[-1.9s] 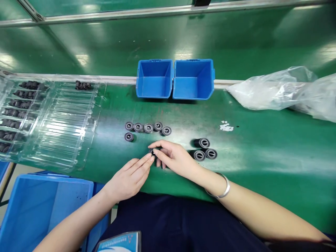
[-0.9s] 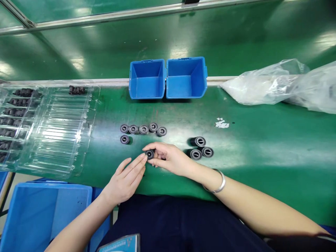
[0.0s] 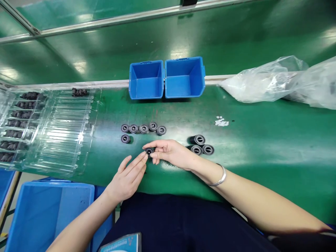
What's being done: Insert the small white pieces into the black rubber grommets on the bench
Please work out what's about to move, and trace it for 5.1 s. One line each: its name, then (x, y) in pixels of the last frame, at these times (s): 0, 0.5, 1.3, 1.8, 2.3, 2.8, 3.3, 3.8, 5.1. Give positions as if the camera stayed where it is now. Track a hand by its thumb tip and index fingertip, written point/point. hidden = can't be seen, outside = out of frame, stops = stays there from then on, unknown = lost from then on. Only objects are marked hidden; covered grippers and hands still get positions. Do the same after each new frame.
black rubber grommet: (150, 151) (149, 152) (151, 154) (151, 153) (150, 154) (150, 153) (148, 153) (149, 153) (129, 140)
left hand: (140, 173)/(148, 167) (139, 173)/(145, 168) (138, 172)/(146, 167) (138, 171)/(146, 167) (138, 172)/(146, 167) (138, 171)/(146, 167) (135, 170)/(141, 166) (137, 173)/(144, 170) (126, 159)/(133, 156)
right hand: (149, 156)/(143, 148) (149, 151)/(143, 149) (148, 149)/(144, 151) (147, 144)/(144, 150) (144, 147)/(144, 149) (147, 142)/(145, 150) (145, 148)/(145, 149) (146, 147)/(145, 150) (176, 167)/(166, 162)

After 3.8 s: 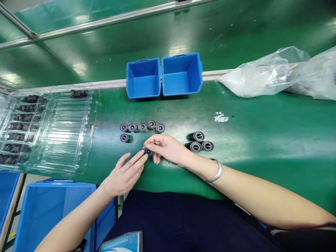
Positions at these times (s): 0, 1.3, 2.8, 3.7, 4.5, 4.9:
black rubber grommet: (149, 151) (128, 138) stops
black rubber grommet: (195, 147) (195, 147) (161, 150) stops
left hand: (137, 171)/(144, 168) (126, 158)/(132, 155) (145, 165)/(153, 160) (151, 170)/(160, 164) (153, 169)/(160, 167) (154, 169)/(161, 166)
right hand: (145, 145)/(144, 148) (175, 164)/(164, 159) (164, 148)/(170, 154) (158, 148)/(160, 148) (167, 149)/(157, 144) (164, 144)/(155, 145)

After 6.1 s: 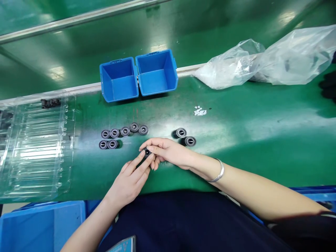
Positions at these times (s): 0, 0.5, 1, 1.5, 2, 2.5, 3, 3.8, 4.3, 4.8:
black rubber grommet: (148, 152) (147, 154) (146, 153) (145, 152) (122, 144) stops
black rubber grommet: (181, 133) (181, 133) (181, 133) (181, 133) (178, 134) (151, 161) (150, 162) stops
left hand: (143, 175)/(151, 168) (142, 176)/(150, 169) (144, 174)/(151, 168) (142, 174)/(147, 169) (126, 164)/(131, 160) (140, 168)/(145, 163) (132, 171)/(140, 165) (121, 164)/(127, 155) (121, 163)/(127, 155) (121, 165)/(127, 159)
right hand: (146, 149)/(141, 151) (145, 149)/(142, 151) (146, 149)/(141, 149) (146, 150)/(141, 147) (178, 140)/(175, 129) (148, 172)/(149, 165) (148, 163)/(146, 164) (143, 153)/(125, 148) (143, 151)/(125, 148) (145, 151)/(126, 147)

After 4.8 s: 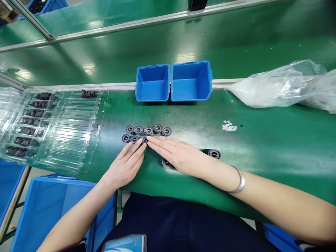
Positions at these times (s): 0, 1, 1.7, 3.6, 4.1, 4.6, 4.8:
left hand: (139, 160)/(145, 156) (150, 174)/(159, 170) (156, 182)/(165, 175) (164, 181)/(166, 176) (169, 179)/(171, 171) (166, 181)/(166, 177) (163, 182)/(167, 177)
right hand: (166, 153)/(149, 144) (170, 161)/(174, 167) (166, 157)/(166, 158) (170, 156)/(162, 155) unknown

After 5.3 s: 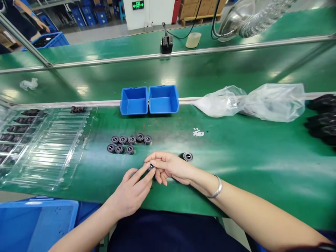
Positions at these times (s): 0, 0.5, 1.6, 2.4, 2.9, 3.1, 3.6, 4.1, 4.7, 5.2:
black rubber grommet: (151, 167) (152, 166) (152, 165) (141, 152) (139, 147) stops
black rubber grommet: (187, 157) (187, 157) (187, 157) (187, 157) (187, 157) (187, 157) (187, 157) (187, 157) (161, 171) (157, 169)
left hand: (145, 187)/(152, 182) (145, 187)/(152, 183) (145, 189)/(153, 182) (138, 173)/(143, 168) (137, 168)/(141, 164) (136, 168)/(141, 165) (132, 168)/(138, 165) (123, 162)/(128, 160) (142, 178)/(150, 173) (147, 182)/(151, 171)
right hand: (150, 161)/(147, 162) (150, 159)/(147, 162) (150, 160)/(148, 161) (155, 157)/(151, 152) (157, 157)/(152, 149) (149, 146)/(146, 131) (147, 140)/(142, 130) (182, 164)/(180, 146) (162, 181)/(159, 165) (160, 170)/(164, 175)

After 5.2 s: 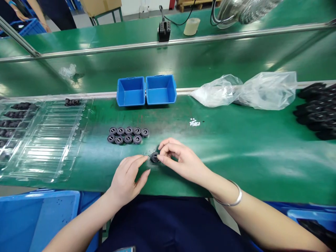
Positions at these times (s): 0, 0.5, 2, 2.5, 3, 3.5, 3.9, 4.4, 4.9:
left hand: (146, 170)/(150, 159) (149, 174)/(154, 168) (153, 179)/(158, 173) (153, 180)/(159, 172) (154, 180)/(160, 173) (154, 181)/(160, 172) stops
right hand: (158, 158)/(162, 162) (157, 155)/(162, 159) (160, 156)/(152, 152) (158, 150)/(150, 152) (158, 150)/(151, 153) (157, 152)/(151, 154) stops

